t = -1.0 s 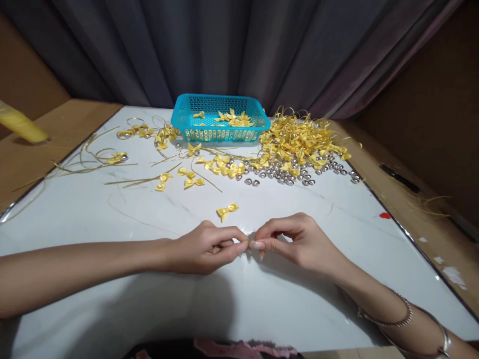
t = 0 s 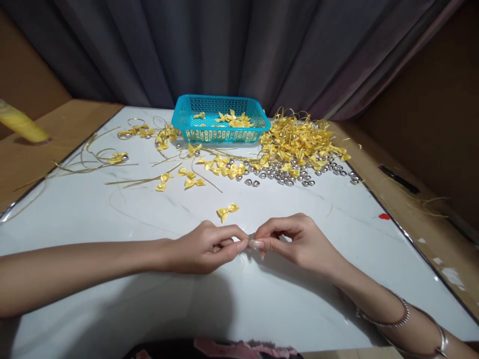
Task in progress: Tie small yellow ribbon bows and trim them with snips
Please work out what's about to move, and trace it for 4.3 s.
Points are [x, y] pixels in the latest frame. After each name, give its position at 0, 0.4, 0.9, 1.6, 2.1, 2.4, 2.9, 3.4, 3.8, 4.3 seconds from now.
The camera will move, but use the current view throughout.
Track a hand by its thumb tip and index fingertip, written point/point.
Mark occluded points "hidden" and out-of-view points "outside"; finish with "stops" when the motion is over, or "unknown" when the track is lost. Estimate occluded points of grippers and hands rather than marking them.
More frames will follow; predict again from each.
left hand: [242, 248]/[246, 254] [242, 247]/[247, 251] [243, 247]/[247, 253] [243, 244]/[241, 257] [241, 243]/[234, 260] [242, 242]/[239, 259] [244, 250]/[245, 255] [244, 246]/[246, 251] [244, 248]/[247, 253] [240, 243]/[243, 256]
right hand: [248, 242]/[254, 249] [248, 242]/[254, 248] [246, 243]/[253, 249] [244, 246]/[252, 254] [242, 252]/[251, 259] [243, 251]/[251, 257] [244, 250]/[252, 252] stops

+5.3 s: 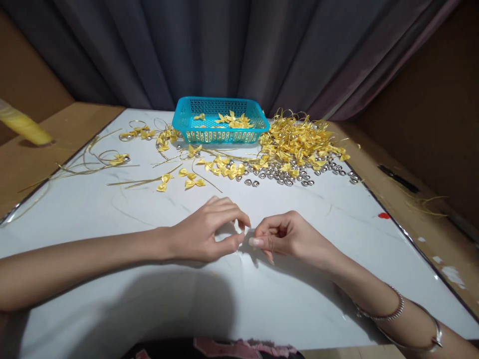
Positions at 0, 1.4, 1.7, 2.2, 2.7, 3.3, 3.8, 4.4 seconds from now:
thin yellow thread: [248, 239] [248, 242] [249, 240] [249, 238] [231, 215] [190, 219] [193, 218] [254, 197]
left hand: [243, 234]/[248, 231] [245, 241]/[244, 248] [247, 239]/[248, 250] [245, 238]/[248, 249] [205, 191]/[209, 197] [109, 196]/[114, 198] [132, 172]/[153, 159] unknown
right hand: [246, 246]/[258, 250] [247, 248]/[257, 252] [247, 247]/[258, 251] [248, 248]/[259, 251] [252, 242]/[262, 248] [252, 235]/[269, 240] [256, 221]/[268, 228] [254, 173]/[260, 176]

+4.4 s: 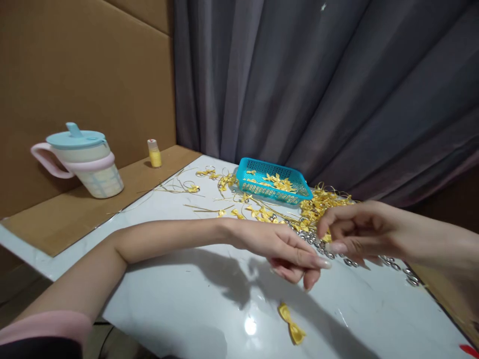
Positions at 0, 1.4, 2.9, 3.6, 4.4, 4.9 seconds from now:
thin yellow thread: [328, 256] [267, 225] [219, 197] [240, 206] [255, 218] [253, 215]
left hand: [344, 275]/[305, 292] [231, 178]/[242, 181] [220, 193]/[228, 190] [216, 190]/[223, 187] [214, 190]/[220, 188] [216, 185]/[223, 185]
right hand: [326, 241]/[323, 243] [290, 251]/[288, 265] [220, 200]/[220, 202] [254, 216]/[252, 219] [289, 247]/[294, 254] [279, 236]/[291, 246]

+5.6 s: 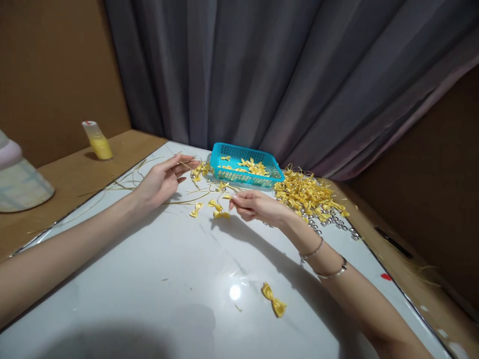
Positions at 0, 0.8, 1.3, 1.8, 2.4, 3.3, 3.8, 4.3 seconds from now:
thin yellow thread: [214, 185] [223, 212] [217, 225] [272, 247] [294, 243] [285, 253] [291, 249] [285, 251]
left hand: [181, 153]/[191, 157] [179, 159]/[187, 161] [173, 196]/[170, 193] [295, 266]/[288, 270] [301, 235]/[294, 242] [285, 255]/[287, 260] [293, 247]/[286, 254] [287, 248]/[281, 254]
right hand: [232, 196]/[232, 209] [260, 232]/[255, 243] [259, 247]/[266, 265] [299, 260]/[277, 261] [304, 254]/[298, 262] [293, 260]/[289, 266] [292, 248]/[281, 255] [287, 253]/[281, 263]

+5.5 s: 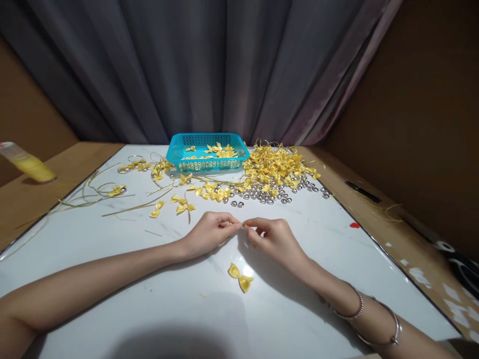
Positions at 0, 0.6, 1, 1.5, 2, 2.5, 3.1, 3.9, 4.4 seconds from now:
left hand: [243, 225]/[242, 233] [242, 220]/[239, 232] [239, 221]/[238, 226] [239, 234]/[243, 221] [237, 235]/[240, 223] [237, 231]/[239, 232] [242, 228]/[239, 233] [241, 226]/[239, 228] [241, 226]/[241, 229]

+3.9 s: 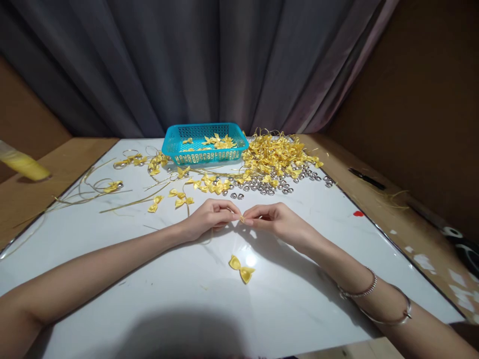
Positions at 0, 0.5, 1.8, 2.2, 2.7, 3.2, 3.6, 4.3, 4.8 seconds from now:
right hand: [246, 221]/[240, 225] [248, 218]/[243, 223] [246, 224]/[243, 226] [250, 221]/[245, 220] [244, 221]/[245, 226] [248, 222]/[246, 220] [246, 218]/[245, 224] [248, 216]/[246, 224] [254, 219]/[244, 215]

